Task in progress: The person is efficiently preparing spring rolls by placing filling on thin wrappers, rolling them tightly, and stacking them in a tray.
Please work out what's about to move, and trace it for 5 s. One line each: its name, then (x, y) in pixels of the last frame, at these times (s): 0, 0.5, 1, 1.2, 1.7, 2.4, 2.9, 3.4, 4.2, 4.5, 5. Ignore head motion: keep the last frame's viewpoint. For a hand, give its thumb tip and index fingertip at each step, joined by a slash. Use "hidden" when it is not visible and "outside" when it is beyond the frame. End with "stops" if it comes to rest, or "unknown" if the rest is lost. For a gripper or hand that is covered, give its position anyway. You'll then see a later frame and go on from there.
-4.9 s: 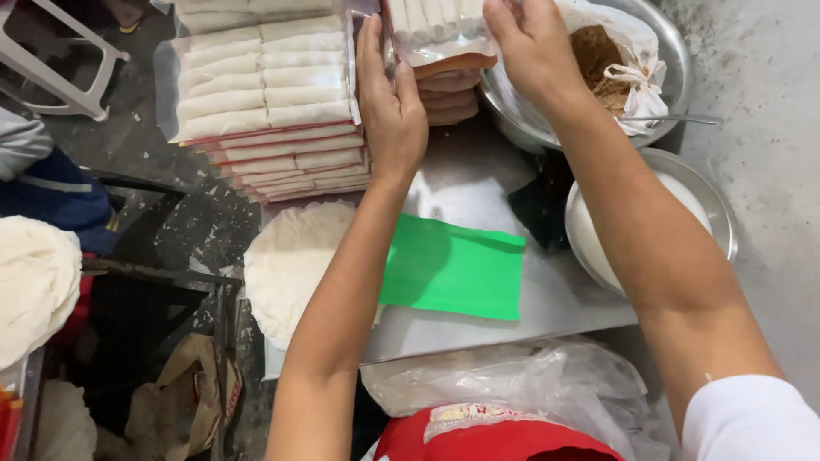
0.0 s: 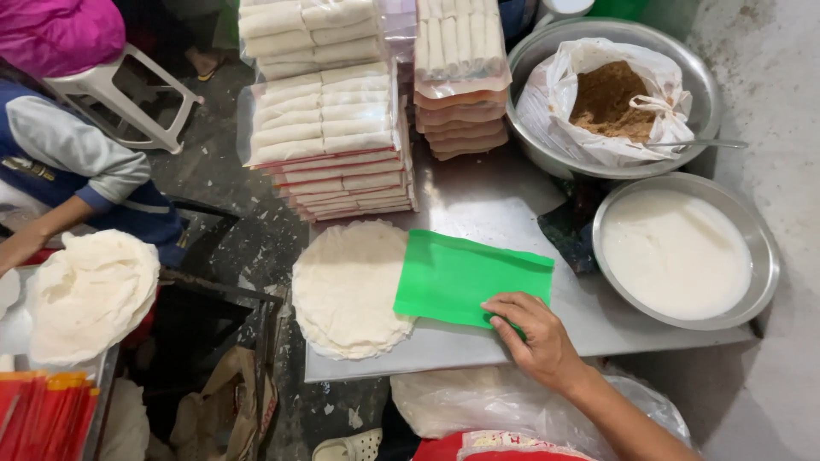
green plastic sheet: (474, 280) (471, 277) (482, 221) (477, 248) (473, 193) stops
thin round wrapper: (354, 288) (354, 288) (354, 288) (354, 288) (354, 288) (375, 275) (385, 278) (428, 292) (441, 285) (432, 267) (504, 250)
thin round wrapper: hidden hidden hidden hidden hidden hidden hidden hidden (438, 309) (431, 313) (387, 283)
right hand: (494, 321)/(483, 308) (484, 329)/(471, 315) (543, 284)/(524, 279) (515, 276)/(501, 274) (503, 224)/(490, 226) (337, 316)/(342, 280) (410, 279)/(403, 271) (435, 330)/(446, 325) (488, 273)/(491, 262) (452, 294)/(460, 268) (550, 232)/(551, 243)

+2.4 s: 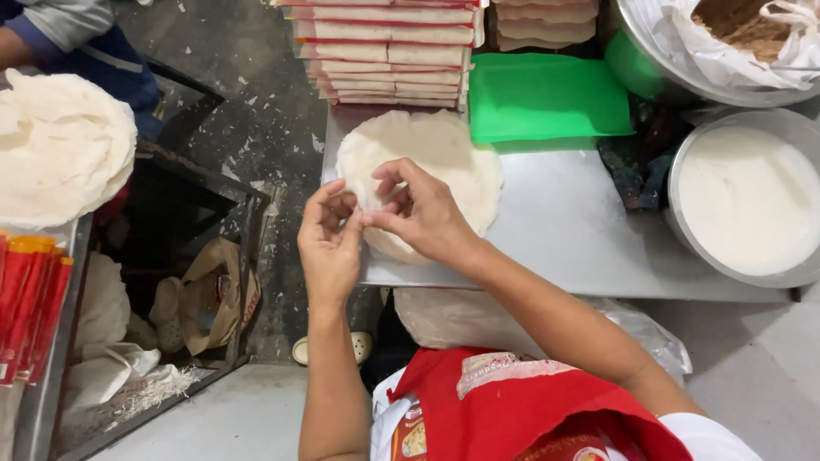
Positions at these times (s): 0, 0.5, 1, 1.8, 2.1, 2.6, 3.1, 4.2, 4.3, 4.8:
thin round wrapper: (416, 179) (432, 183) (483, 207) (497, 202) (496, 178) (584, 172) (587, 210) (599, 207) stops
thin round wrapper: hidden hidden hidden (479, 229) (471, 232) (419, 191) (402, 181) (512, 182) (513, 180) (505, 206)
left hand: (361, 213)/(341, 182) (318, 193)/(305, 165) (491, 274)/(446, 176) (432, 239)/(430, 201) (478, 205)/(454, 158) (388, 161)/(387, 157) (368, 178)/(339, 141) (527, 243)/(471, 155) (515, 232)/(481, 165) (486, 207)/(488, 183)
right hand: (366, 219)/(376, 179) (460, 189)/(453, 179) (474, 251)/(489, 248) (543, 198)/(548, 187) (502, 215)/(516, 187) (639, 160)/(636, 174) (627, 186)/(620, 183) (505, 184)/(518, 182) (508, 191)/(515, 182) (531, 213)/(531, 178)

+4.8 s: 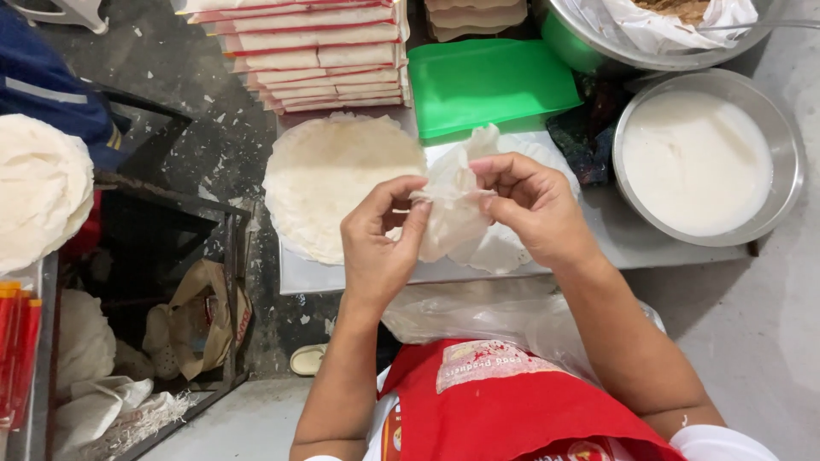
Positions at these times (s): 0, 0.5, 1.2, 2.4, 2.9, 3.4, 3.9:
thin round wrapper: (455, 199) (456, 211) (458, 224) (441, 172) (347, 190) stops
left hand: (427, 203)/(424, 179) (441, 195)/(444, 193) (426, 206)/(427, 199) (291, 206)/(265, 172) (245, 220)/(237, 187) (535, 278)/(511, 251) (497, 276)/(496, 273)
right hand: (475, 203)/(472, 169) (451, 228)/(465, 163) (482, 199)/(483, 181) (437, 163)/(427, 114) (437, 154)/(429, 107) (627, 210)/(649, 174) (456, 219)/(476, 165)

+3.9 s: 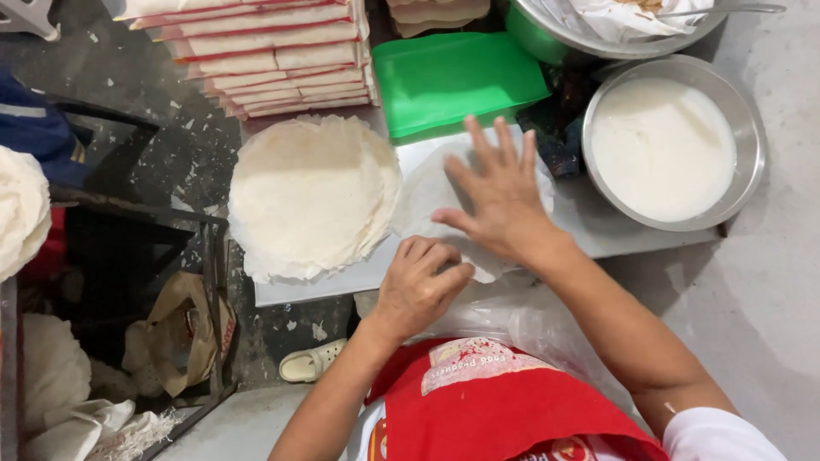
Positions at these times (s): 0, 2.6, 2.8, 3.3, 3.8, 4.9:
metal fork: (721, 10) outside outside (534, 242) (520, 241) outside
portion of brown filling: hidden outside outside (485, 236) (476, 237) (469, 242)
left hand: (473, 275)/(472, 271) (468, 271)/(469, 275) (467, 268)/(464, 275) (467, 242)/(458, 245) (460, 269)/(460, 272) (464, 274)/(459, 277)
right hand: (428, 219)/(447, 162) outside (736, 10)/(711, 17) (569, 255)/(528, 241) (560, 252)/(521, 239) outside

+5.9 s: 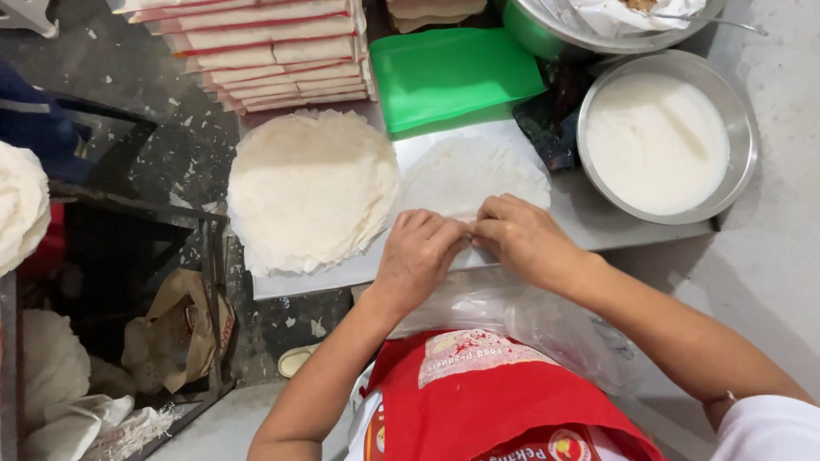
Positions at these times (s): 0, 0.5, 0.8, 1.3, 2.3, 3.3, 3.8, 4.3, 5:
thin round wrapper: (471, 186) (467, 183) (479, 181) (446, 184) (462, 180) (459, 173) (458, 158) (458, 146) (464, 163)
left hand: (467, 238)/(470, 233) (472, 218)/(473, 216) (471, 215)/(493, 207) (402, 224)/(412, 224) (452, 201)/(446, 203) (442, 183)/(442, 179) (431, 156)/(435, 162) (438, 155)/(440, 148) (460, 169)/(462, 148)
right hand: (477, 240)/(478, 240) (488, 205)/(488, 211) (526, 217)/(521, 208) (471, 214)/(451, 213) (466, 208)/(469, 204) (476, 185)/(475, 184) (478, 149)/(477, 158) (476, 158)/(467, 143) (478, 166)/(472, 155)

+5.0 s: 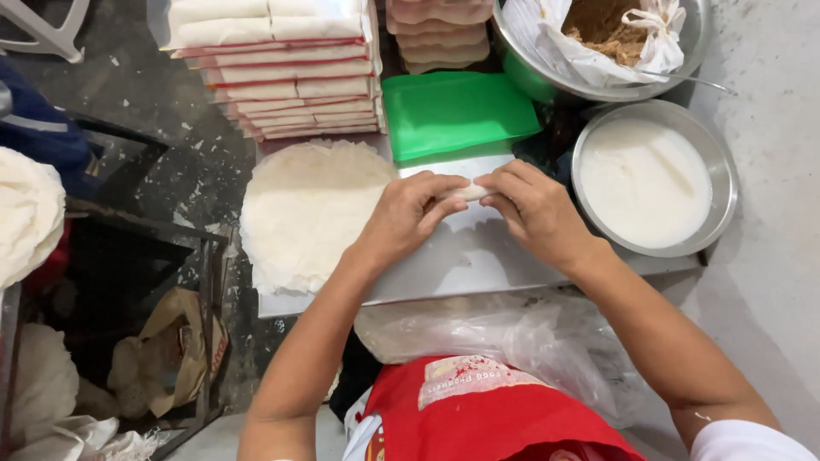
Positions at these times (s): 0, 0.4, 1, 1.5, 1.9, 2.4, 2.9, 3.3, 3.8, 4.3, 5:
thin round wrapper: (469, 192) (434, 93) (424, 90) (424, 79) stops
thin round wrapper: (316, 214) (316, 214) (316, 214) (316, 214) (316, 214) (355, 203) (456, 182) (467, 216) (474, 219) (470, 230) (469, 231)
thin folded wrapper: hidden hidden hidden hidden hidden (324, 236) (333, 163) (323, 204) (328, 198) stops
left hand: (465, 197)/(467, 179) (430, 162)/(427, 153) (403, 169)/(416, 158) (270, 231)/(262, 207) (263, 247)/(244, 230) (293, 213)/(276, 194) (318, 185)/(314, 150) (283, 214)/(275, 179) (471, 299)/(453, 277) (467, 294)/(462, 294) (468, 293)/(464, 293)
right hand: (482, 195)/(476, 185) (454, 98)/(449, 86) (439, 94)/(419, 76) (431, 101)/(408, 83) (314, 227)/(306, 215) (387, 178)/(385, 175) (511, 144)/(502, 117) (524, 238)/(523, 197) (586, 217)/(599, 192) (443, 232)/(468, 182) (426, 236)/(447, 187)

